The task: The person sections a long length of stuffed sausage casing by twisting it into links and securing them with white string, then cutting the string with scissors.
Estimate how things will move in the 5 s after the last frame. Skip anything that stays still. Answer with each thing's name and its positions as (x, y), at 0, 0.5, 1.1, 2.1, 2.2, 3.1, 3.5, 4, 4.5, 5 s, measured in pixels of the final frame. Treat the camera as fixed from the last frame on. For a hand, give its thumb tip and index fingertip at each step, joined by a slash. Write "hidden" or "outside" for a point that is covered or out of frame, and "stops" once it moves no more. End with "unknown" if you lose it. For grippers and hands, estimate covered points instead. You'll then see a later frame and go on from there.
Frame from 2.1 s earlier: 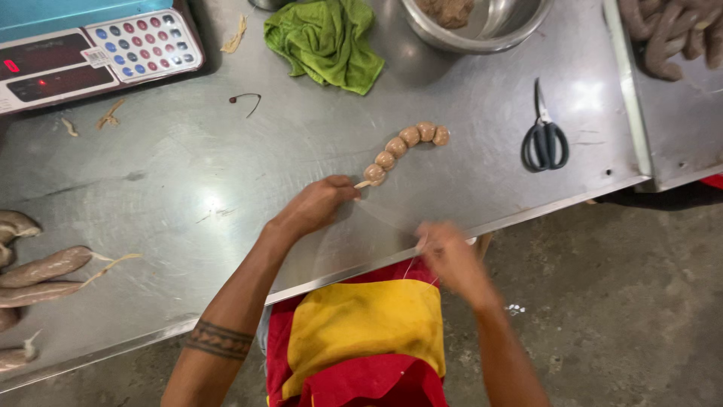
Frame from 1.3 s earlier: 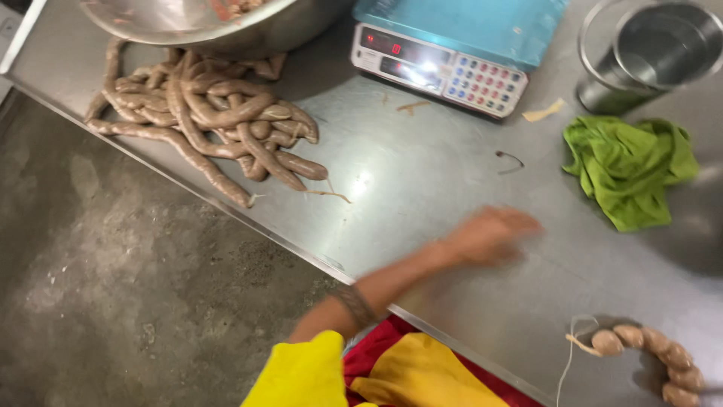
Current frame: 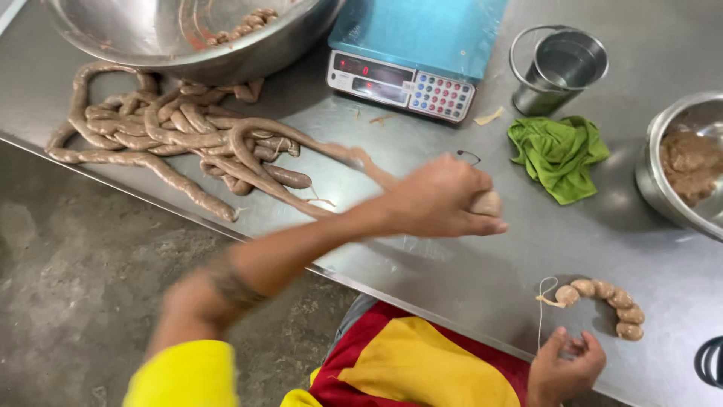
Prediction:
long stuffed sausage casing: (378, 175) (389, 231) (388, 227) (388, 203) (385, 208) (392, 225) (385, 210) (420, 223) (389, 225) (388, 213)
left hand: (497, 228)/(465, 208) (335, 220)/(332, 225) (371, 204)/(390, 169) (366, 203)/(380, 174) (368, 219)/(381, 180) (297, 194)/(291, 188) (352, 226)/(341, 189) (349, 230)/(328, 237) (343, 229)/(339, 237) (325, 221)/(315, 235)
right hand: (561, 332)/(582, 337) (465, 300)/(469, 287) (436, 249)/(419, 250) (559, 306)/(549, 280) (565, 321)/(562, 284) (649, 282)/(646, 269) (587, 263)/(589, 250) (356, 249)/(366, 207) (394, 230)/(404, 220) (406, 249)/(421, 217)

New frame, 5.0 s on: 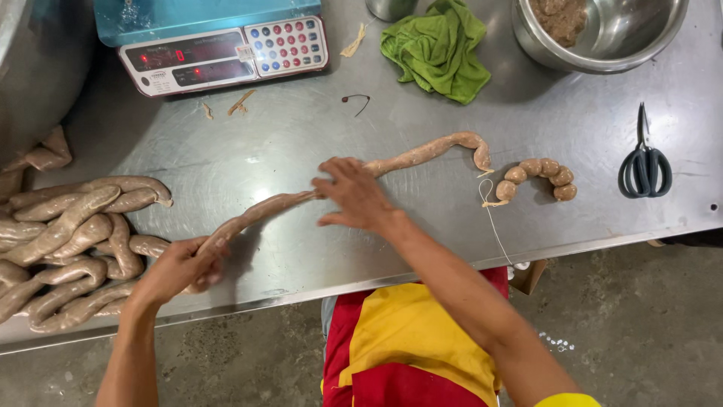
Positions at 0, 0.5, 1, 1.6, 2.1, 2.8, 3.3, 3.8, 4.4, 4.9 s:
long stuffed sausage casing: (282, 202) (327, 204) (324, 217) (321, 226) (321, 238) (307, 215) (319, 239) (326, 239) (290, 219) (304, 190)
left hand: (225, 249)/(226, 267) (331, 213)/(326, 204) (312, 235)/(304, 227) (304, 244)/(293, 234) (322, 250)/(315, 246) (289, 232)/(282, 231) (340, 239)/(338, 228) (311, 260)/(291, 252) (293, 229)/(275, 188) (310, 190)/(303, 188)
right hand: (322, 223)/(318, 186) (333, 203)/(340, 191) (389, 187)/(392, 181) (412, 193)/(431, 178) (338, 244)/(326, 215) (433, 176)/(444, 165) (333, 212)/(326, 180) (445, 177)/(453, 137) (330, 184)/(329, 155) (384, 186)/(395, 150)

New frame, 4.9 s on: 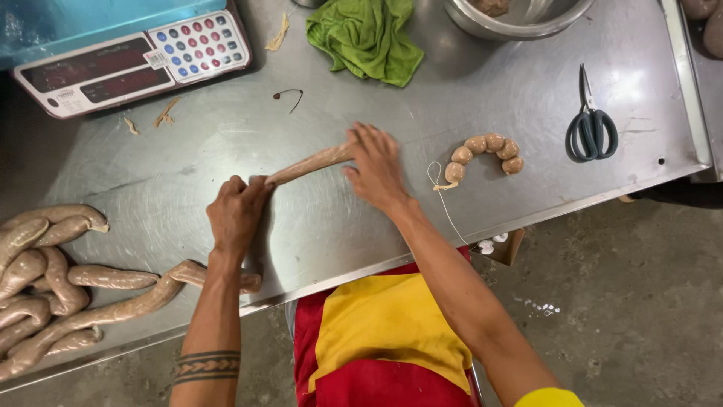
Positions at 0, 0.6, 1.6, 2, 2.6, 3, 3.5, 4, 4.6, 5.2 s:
long stuffed sausage casing: (265, 187) (241, 198) (232, 204) (230, 209) (234, 195) (234, 195) (234, 195) (229, 196) (230, 199) (246, 210)
short chain of round sausage links: (479, 145) (479, 145) (479, 145) (479, 145) (479, 145) (479, 145) (479, 145) (479, 145) (479, 145) (467, 153)
white string: (447, 211) (446, 200) (399, 178) (379, 182) (445, 227) (437, 215) (439, 209) (394, 225) (451, 219) (452, 217)
left hand: (271, 186)/(264, 185) (385, 191)/(386, 149) (363, 177)/(385, 179) (364, 171)/(376, 180) (380, 211)/(390, 219) outside (436, 189)/(438, 183) (360, 163)/(355, 183) (372, 186)/(375, 195) (401, 199)/(404, 208)
right hand: (345, 171)/(350, 132) (433, 217)/(444, 215) (380, 183)/(384, 165) (357, 149)/(367, 162) (403, 174)/(410, 159) (436, 254)/(437, 253) (461, 240)/(445, 235) (421, 255)/(406, 250) (531, 256)/(521, 257) (506, 244)/(513, 225)

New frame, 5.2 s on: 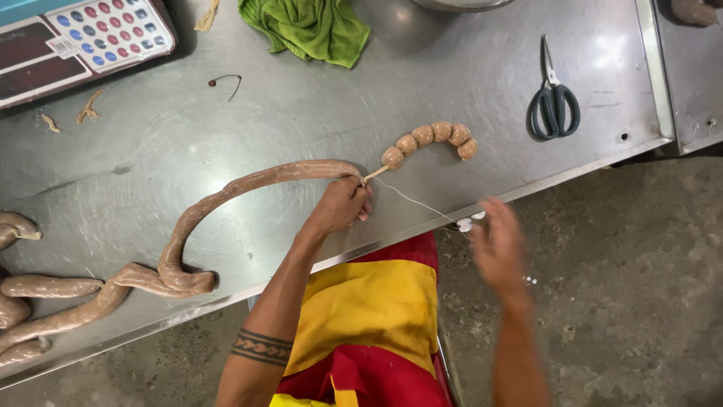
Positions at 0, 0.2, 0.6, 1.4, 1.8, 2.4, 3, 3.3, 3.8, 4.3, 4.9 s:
long stuffed sausage casing: (194, 213) (193, 218) (197, 220) (215, 203) (202, 219) (199, 224) (203, 224) (206, 227) (199, 227) (188, 230) (198, 227)
short chain of round sausage links: (424, 136) (421, 135) (414, 151) (462, 137) (462, 137) (415, 150) (412, 154) (413, 168) (403, 165) (387, 171) (396, 167)
white string: (418, 203) (366, 195) (369, 201) (412, 206) (389, 231) (390, 229) (376, 218) (370, 228) (379, 221) (348, 239) (374, 259)
left hand: (362, 188)/(368, 197) (359, 190)/(366, 202) (332, 226)/(330, 232) (442, 120)/(462, 94) (369, 197)/(353, 201) (347, 197)/(340, 200) (351, 219)/(350, 230) (337, 226)/(335, 233) (338, 227)/(337, 230) (365, 257)/(380, 248) (355, 214)/(339, 222)
right hand: (476, 230)/(484, 208) (372, 202)/(375, 181) (377, 201)/(372, 203) (454, 233)/(445, 220) (405, 235)/(398, 239) (443, 217)/(438, 220) (377, 249)/(392, 215) (394, 224)/(391, 217) (440, 243)/(434, 243) (394, 263)/(378, 256) (393, 273)/(387, 272)

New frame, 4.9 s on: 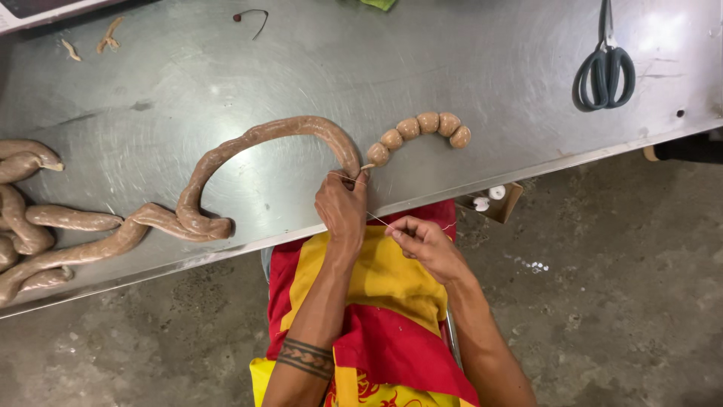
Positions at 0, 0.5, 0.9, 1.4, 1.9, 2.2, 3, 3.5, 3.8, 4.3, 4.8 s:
short chain of round sausage links: (410, 128) (409, 133) (406, 132) (407, 135) (395, 146) (391, 143) (396, 141) (395, 150) (392, 153) (388, 153) (387, 150)
white string: (377, 219) (387, 216) (407, 203) (381, 210) (379, 213) (351, 223) (365, 215) (375, 207) (386, 200) (377, 204) (369, 213)
left hand: (364, 173)/(347, 180) (344, 188)/(354, 195) (340, 191)/(344, 206) (333, 185)/(340, 195) (306, 188)/(316, 205) (336, 227)/(353, 217) (334, 193)/(334, 196) (336, 202)/(335, 204) (342, 193)/(338, 200) (326, 196)/(326, 201) (349, 234)/(362, 222)
right hand: (395, 235)/(388, 235) (420, 231)/(420, 237) (533, 189)/(523, 199) (437, 237)/(431, 235) (444, 230)/(440, 230) (370, 245)/(356, 236) (375, 228)/(377, 211) (418, 226)/(408, 222) (431, 211)/(413, 205) (433, 215)/(422, 212) (382, 220)/(373, 223)

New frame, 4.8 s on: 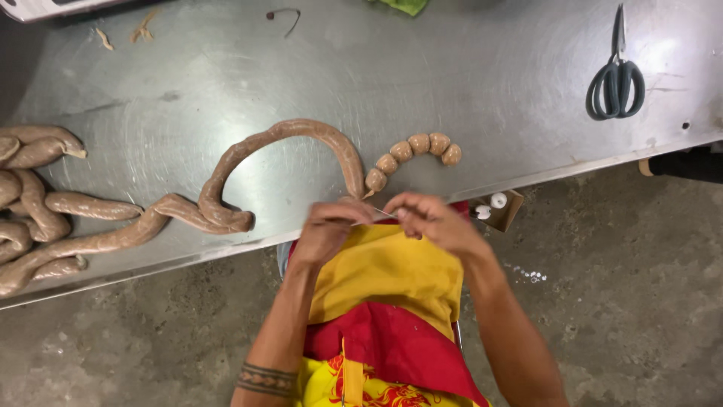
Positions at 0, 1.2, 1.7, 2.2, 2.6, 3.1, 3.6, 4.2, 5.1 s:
long stuffed sausage casing: (229, 159) (232, 155) (228, 159) (227, 156) (233, 153) (239, 151) (231, 146) (238, 147) (213, 164)
white string: (382, 211) (403, 213) (369, 224) (358, 222) (372, 234) (387, 212) (394, 207) (397, 204) (378, 206)
dark-handled scissors: (616, 75) (616, 75) (616, 75) (616, 75) (616, 75) (616, 75) (616, 75) (614, 71) (351, 249)
left hand: (361, 232)/(376, 221) (348, 200)/(346, 203) (347, 234)/(346, 205) (356, 215)/(333, 194) (343, 211)/(343, 211) (352, 209)/(352, 217) (339, 200)/(341, 202) (358, 213)/(351, 198) (337, 210)/(338, 213)
right hand: (394, 219)/(385, 222) (459, 218)/(452, 218) (401, 269)/(399, 266) (359, 252)/(348, 248) (406, 253)/(393, 254) (440, 227)/(434, 227) (451, 225)/(442, 226) (608, 90)/(642, 88) (402, 243)/(383, 271)

